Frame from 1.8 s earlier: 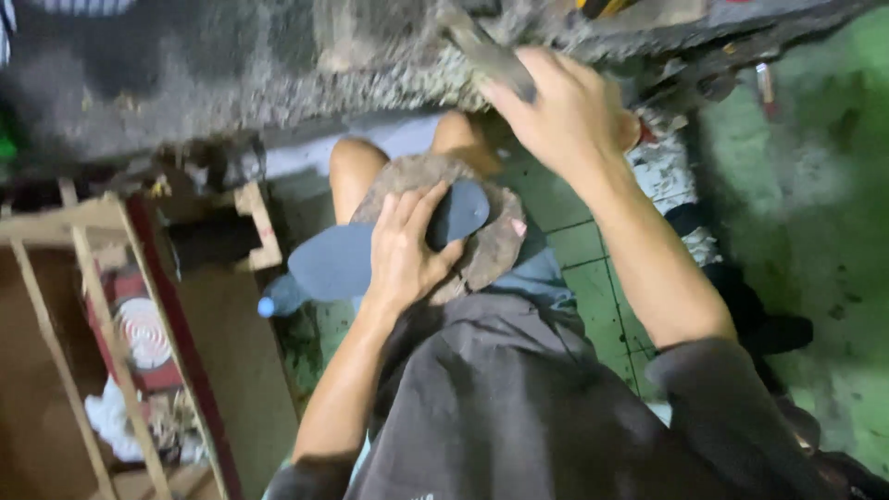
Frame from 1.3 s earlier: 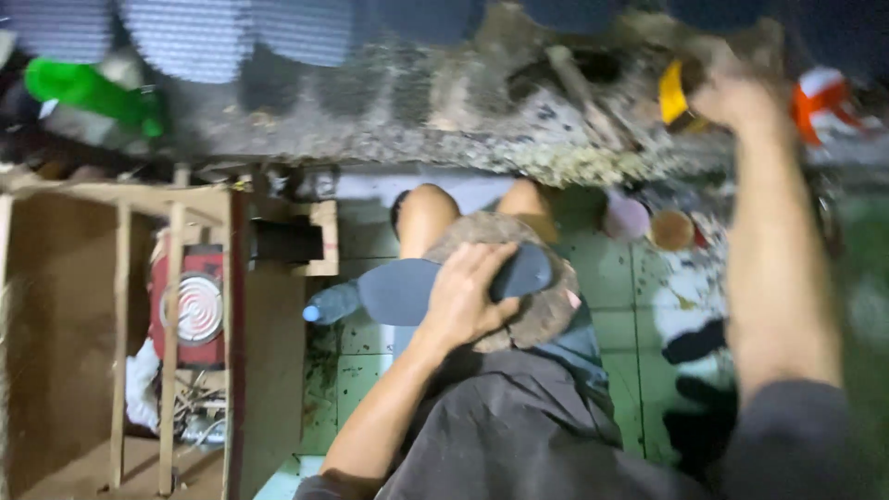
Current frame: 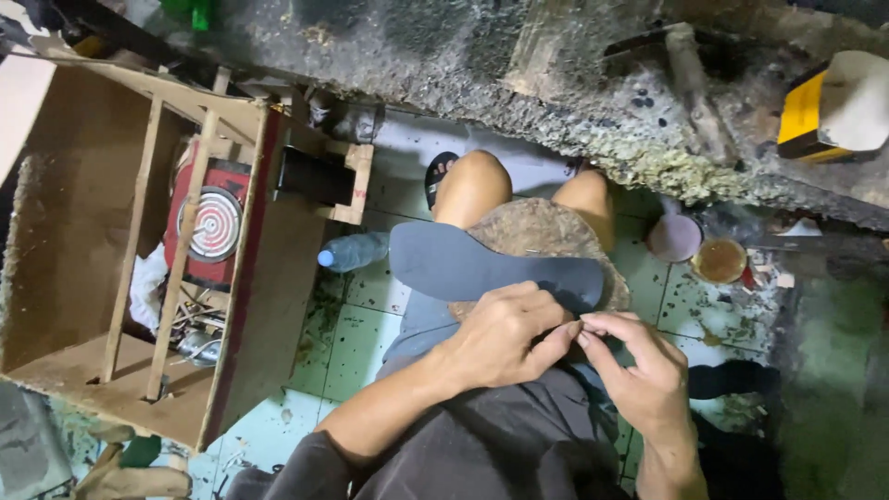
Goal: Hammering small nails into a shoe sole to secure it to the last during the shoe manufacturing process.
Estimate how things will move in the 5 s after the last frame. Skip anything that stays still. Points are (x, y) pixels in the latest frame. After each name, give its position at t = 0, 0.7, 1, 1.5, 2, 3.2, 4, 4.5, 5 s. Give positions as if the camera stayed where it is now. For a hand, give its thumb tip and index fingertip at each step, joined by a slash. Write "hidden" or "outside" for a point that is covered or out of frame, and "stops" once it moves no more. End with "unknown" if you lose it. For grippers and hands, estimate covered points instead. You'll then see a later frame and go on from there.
wooden-handled hammer: (692, 83) (692, 83) (692, 83) (692, 83) (699, 97) outside (715, 96) stops
left hand: (573, 328)/(557, 335) (546, 308)/(570, 243) (547, 309)/(569, 244) (547, 312)/(571, 254) (552, 307)/(573, 256) (549, 305)/(571, 253) (570, 314)/(595, 278) (566, 304)/(597, 267) (568, 305)/(597, 262)
right hand: (582, 337)/(588, 316) (613, 280)/(610, 272) (607, 278)/(601, 272) (600, 278)/(599, 277) (680, 107)/(731, 56) (628, 369)/(637, 386) (816, 107)/(849, 70) (827, 129)/(831, 127) (853, 102)/(858, 117)

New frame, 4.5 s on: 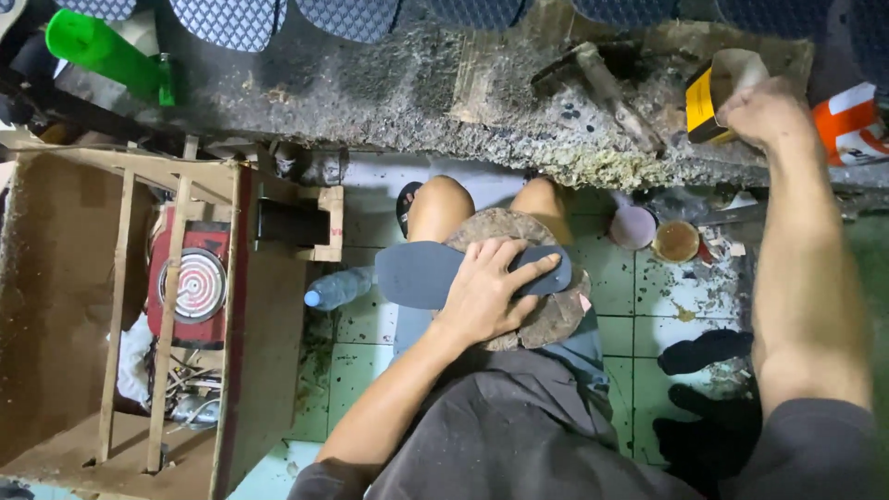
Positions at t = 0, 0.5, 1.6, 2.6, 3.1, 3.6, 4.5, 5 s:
wooden-handled hammer: (611, 92) (611, 92) (611, 92) (678, 260) (736, 405) (595, 295) (633, 122) (633, 122)
dark grey shoe sole: (469, 275) (471, 280) (479, 272) stops
left hand: (535, 296)/(554, 259) (536, 296)/(552, 254) (532, 296)/(535, 228) (537, 291)/(534, 226) (535, 291)/(530, 219) (532, 291)/(530, 220) (548, 283)/(542, 230) (545, 283)/(547, 233)
right hand: (724, 116)/(727, 113) (737, 91)/(746, 103) (553, 289)/(548, 281) (607, 113)/(613, 90) (620, 339)/(615, 324) (589, 336)/(605, 342) (674, 84)/(674, 122) (723, 106)/(724, 107)

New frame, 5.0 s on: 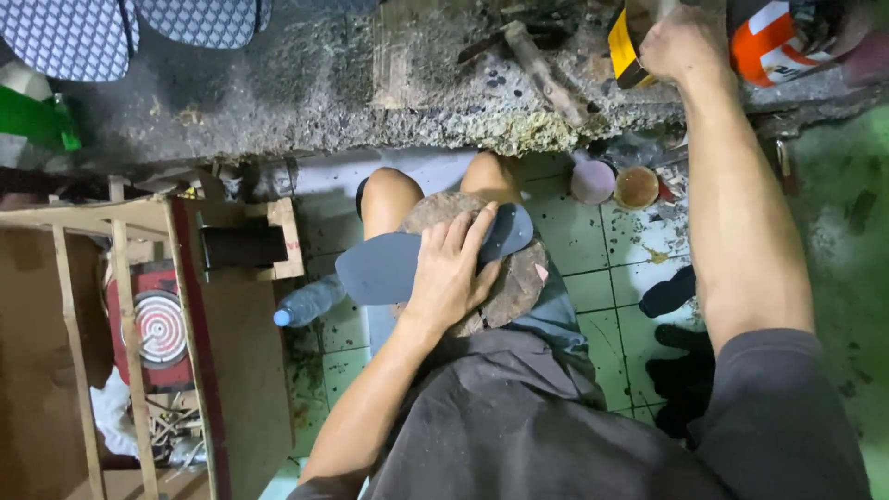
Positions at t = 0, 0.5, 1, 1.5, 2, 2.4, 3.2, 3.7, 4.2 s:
wooden-handled hammer: (539, 67) (539, 67) (539, 67) (539, 67) (536, 81) (528, 262) (540, 228) (555, 54) (550, 59)
dark grey shoe sole: (432, 256) (425, 253) (424, 253) (424, 254) (431, 260) (430, 255) (432, 255) (443, 263) (638, 280)
left hand: (497, 255)/(488, 205) (494, 272)/(483, 211) (485, 277)/(475, 194) (480, 275)/(470, 194) (490, 272)/(458, 198) (487, 267)/(456, 190) (488, 271)/(466, 188) (500, 276)/(471, 202) (658, 340)/(750, 330)
right hand: (650, 41)/(651, 41) (602, 80)/(607, 92) (491, 227)/(494, 223) (490, 222)/(496, 215) (537, 104)/(536, 103) (540, 295)/(556, 281) (545, 252)/(561, 281) (547, 108)/(559, 106) (679, 351)/(702, 322)

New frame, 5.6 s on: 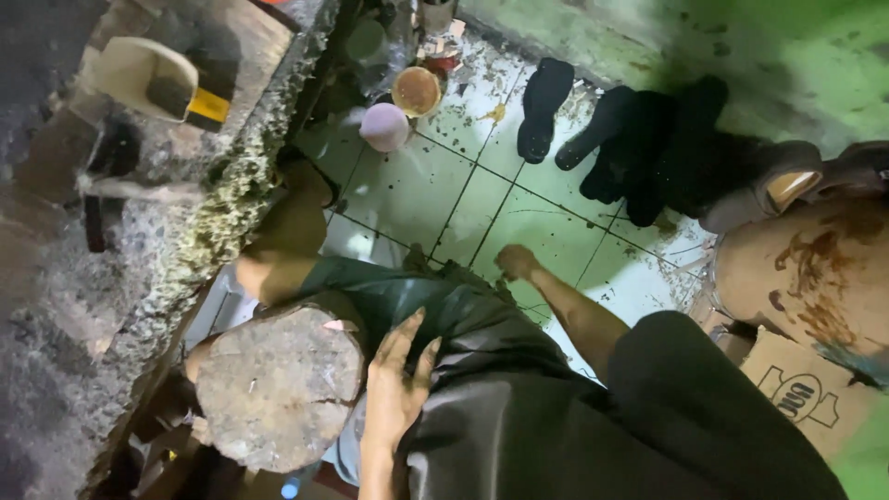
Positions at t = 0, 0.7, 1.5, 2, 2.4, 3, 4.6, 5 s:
dark grey shoe sole: hidden hidden hidden (157, 460) (219, 485) (245, 414) (239, 416) (232, 438)
left hand: (435, 349)/(421, 314) (283, 383)/(284, 361) (218, 441)/(205, 389) outside/(99, 482) (259, 465)/(197, 431) (291, 383)/(202, 370) (282, 391)/(226, 361) (277, 399)/(204, 381)
right hand: (496, 262)/(498, 262) outside unknown

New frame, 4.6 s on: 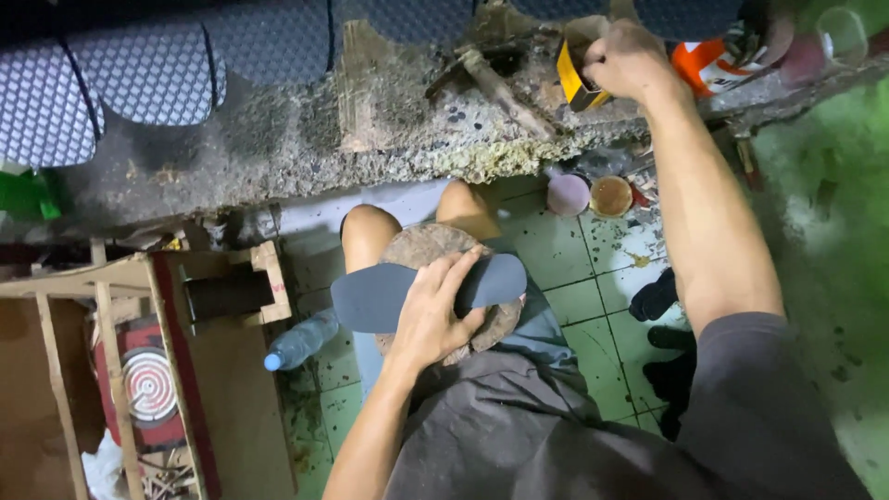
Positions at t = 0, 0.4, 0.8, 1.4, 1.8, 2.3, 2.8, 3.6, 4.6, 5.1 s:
wooden-handled hammer: (497, 89) (497, 89) (497, 89) (497, 89) (497, 89) (497, 89) (501, 130) (510, 229) (532, 316) (479, 83)
dark grey shoe sole: (428, 290) (409, 299) (408, 300) (413, 297) (413, 297) (407, 298) (404, 297) (395, 298) (399, 299) (399, 304)
left hand: (481, 304)/(477, 251) (467, 306)/(455, 249) (478, 296)/(459, 256) (479, 333)/(479, 341) (481, 334)/(486, 342) (474, 303)/(460, 252) (474, 303)/(458, 249) (464, 297)/(436, 242) (466, 294)/(434, 236) (465, 292)/(481, 269)
right hand: (590, 67)/(585, 71) (594, 60)/(603, 67) unknown

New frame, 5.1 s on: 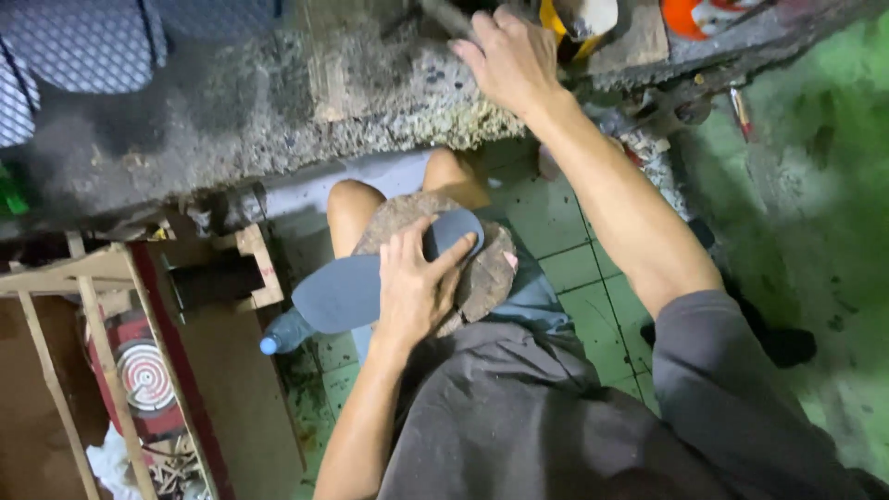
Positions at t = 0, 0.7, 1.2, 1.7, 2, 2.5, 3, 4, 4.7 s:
wooden-handled hammer: (450, 19) (462, 63) (462, 63) (462, 63) (462, 63) (462, 63) (468, 52) (633, 301) (444, 23)
left hand: (454, 259)/(469, 234) (457, 269)/(466, 250) (457, 271)/(438, 216) (455, 278)/(449, 224) (455, 278)/(448, 225) (455, 274)/(448, 223) (458, 274)/(448, 221) (453, 276)/(448, 223) (463, 271)/(467, 229)
right hand: (459, 44)/(481, 36) (586, 28)/(599, 21) (542, 91)/(543, 99) (484, 228)/(480, 227) (482, 230)/(480, 228) (476, 233)/(479, 235) (472, 62)/(467, 42) (538, 293)/(543, 282) (456, 32)/(483, 52)

